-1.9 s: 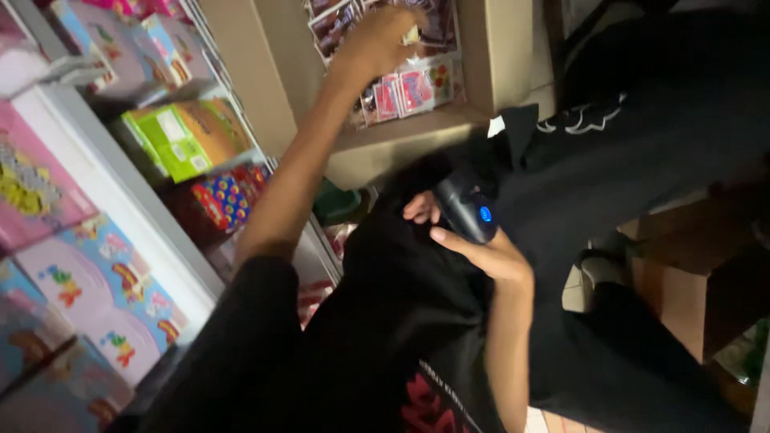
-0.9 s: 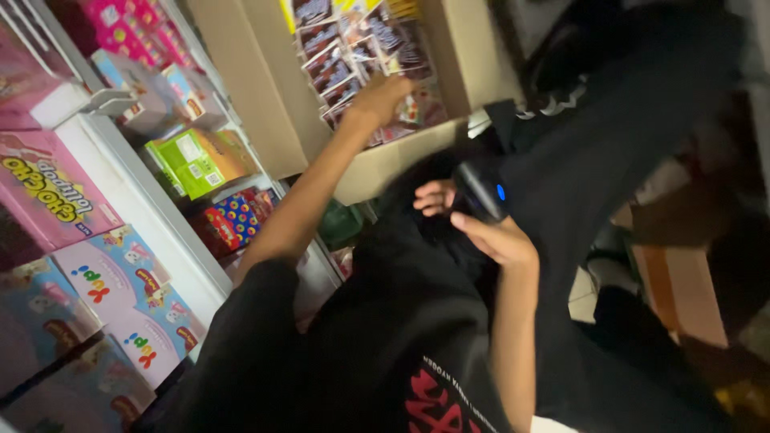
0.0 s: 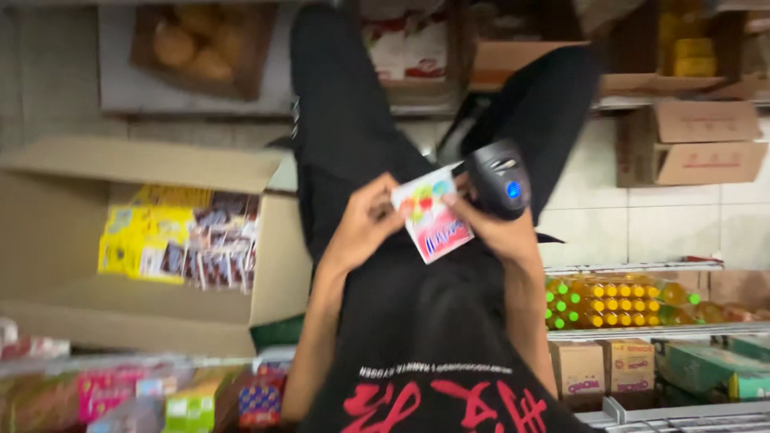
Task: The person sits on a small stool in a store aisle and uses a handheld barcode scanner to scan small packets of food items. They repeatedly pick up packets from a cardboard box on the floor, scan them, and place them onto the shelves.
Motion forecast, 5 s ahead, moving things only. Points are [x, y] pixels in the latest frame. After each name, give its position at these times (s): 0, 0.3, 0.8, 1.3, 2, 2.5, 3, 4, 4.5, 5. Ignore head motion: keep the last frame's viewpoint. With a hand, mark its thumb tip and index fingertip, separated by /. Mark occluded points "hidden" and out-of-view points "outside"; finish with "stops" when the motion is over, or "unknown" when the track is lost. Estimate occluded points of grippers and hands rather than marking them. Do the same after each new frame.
black handheld barcode scanner: [497, 179] [486, 206] [556, 194] [510, 223] [510, 223] [478, 220] [462, 215] [513, 189] [517, 183] [571, 7]
pink and white jelly packet: [433, 214] [436, 246] [363, 220] [404, 207] [419, 248] [410, 183] [413, 173] [417, 206] [441, 183] outside
left hand: [413, 209]/[403, 207] [416, 225]/[398, 228] [337, 190]/[341, 204] [398, 210]/[394, 209] [410, 225]/[395, 237] [400, 190]/[395, 163] [407, 189]/[389, 139] [407, 179]/[400, 180] [452, 150]/[435, 123] [417, 18]/outside
right hand: [443, 203]/[458, 187] [446, 232]/[452, 219] [503, 205]/[503, 199] [466, 231]/[468, 225] [465, 233]/[471, 226] [449, 236]/[458, 235] [434, 231]/[448, 222] [468, 198]/[472, 189] [461, 199]/[489, 195] [511, 22]/[510, 22]

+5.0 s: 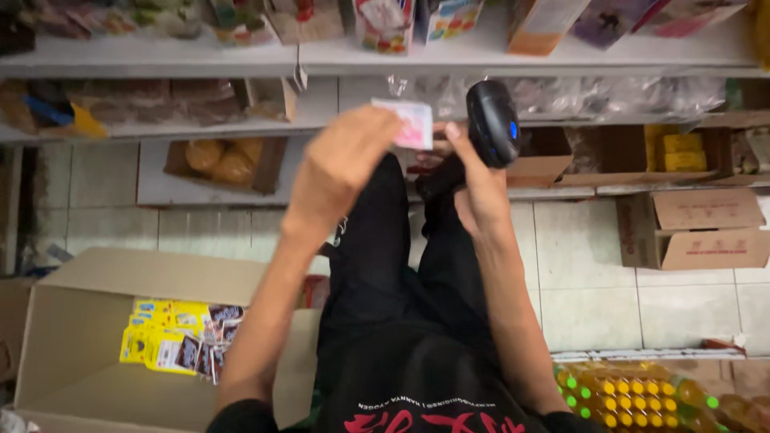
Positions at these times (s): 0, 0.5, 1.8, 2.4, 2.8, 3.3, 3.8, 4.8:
black handheld barcode scanner: [492, 124] [499, 106] [517, 118] [527, 138] [514, 148] [508, 154] [384, 167] [175, 114]
pink and white jelly packet: [405, 124] outside [458, 137] [476, 154] [462, 165] [455, 161] [341, 201] [122, 161]
pink display box full of jelly packets: [384, 24] [384, 24] outside outside outside [381, 75] [286, 169] outside
left hand: [375, 149]/[395, 121] outside outside outside [370, 10]/outside [384, 108]/[359, 40] [285, 204]/[244, 147] outside
right hand: [450, 139]/[450, 138] [463, 112]/[463, 111] [463, 137]/[482, 130] [478, 153]/[496, 145] [467, 163]/[484, 153] [459, 166]/[475, 139] [336, 204]/[344, 169] [138, 155]/[146, 134]

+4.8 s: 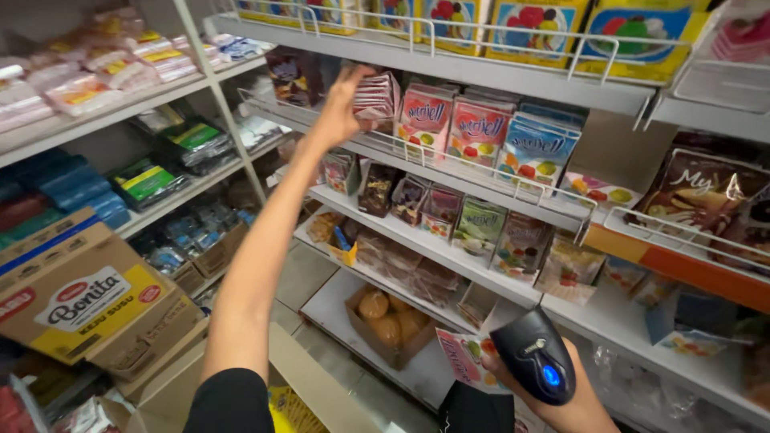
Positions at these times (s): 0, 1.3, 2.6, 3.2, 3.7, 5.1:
black handheld barcode scanner: [534, 356] outside outside outside outside outside
pink and white jelly packet: [469, 360] outside outside outside outside hidden
pink display box full of jelly packets: [377, 100] [382, 119] hidden hidden hidden hidden
display box of dark pink jelly packets: [440, 212] [442, 213] hidden [693, 263] [708, 284] [708, 284]
left hand: [374, 126]/[372, 77] [443, 239]/[444, 229] unknown
right hand: [489, 366]/[495, 351] outside/[555, 429] outside outside outside outside

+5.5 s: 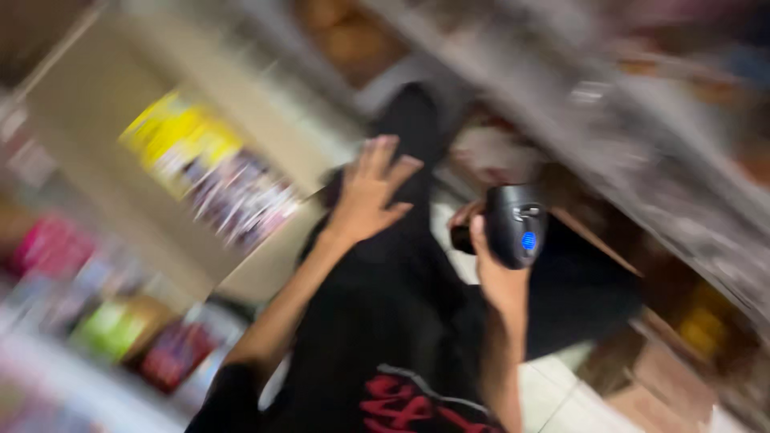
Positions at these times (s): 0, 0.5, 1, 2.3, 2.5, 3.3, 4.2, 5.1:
black handheld barcode scanner: [514, 225] [282, 283] [283, 288] [364, 242] [397, 238] [509, 303] [460, 294] [470, 283]
pink and white jelly packet: hidden [239, 226] [263, 221] [293, 206] [339, 223] [420, 207] [430, 231] [439, 249]
left hand: [412, 195]/[419, 157] [233, 210]/[224, 197] [263, 230]/[260, 206] [275, 182]/[268, 190] [319, 201]/[328, 204] [420, 229]/[416, 225] [426, 235]/[435, 214] [433, 255]/[447, 234]
right hand: [469, 217]/[469, 216] [258, 310]/[252, 289] [266, 310]/[273, 285] [332, 246]/[352, 230] [356, 243]/[378, 236] [479, 285]/[484, 287] [435, 286]/[439, 290] [439, 273]/[456, 274]

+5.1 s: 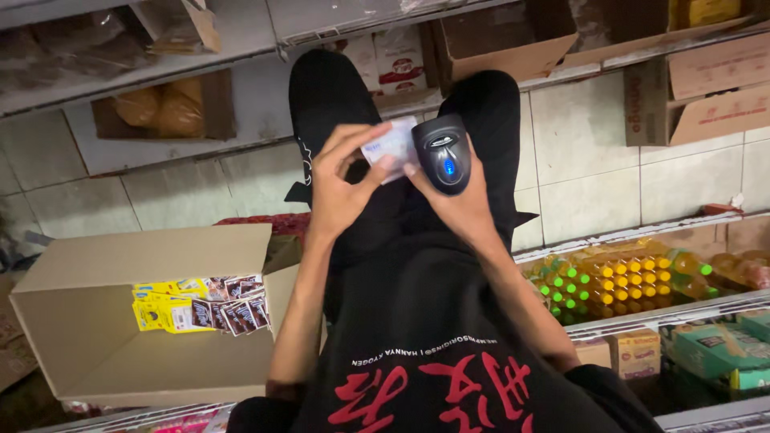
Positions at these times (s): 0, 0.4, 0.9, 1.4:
black handheld barcode scanner: [443, 153] [451, 144] [451, 142] [462, 142]
pink and white jelly packet: [391, 148] [394, 155] [396, 162] [401, 164]
left hand: [388, 158]/[384, 128] [387, 158]/[385, 126] [371, 149]/[361, 102] [371, 151]/[341, 146]

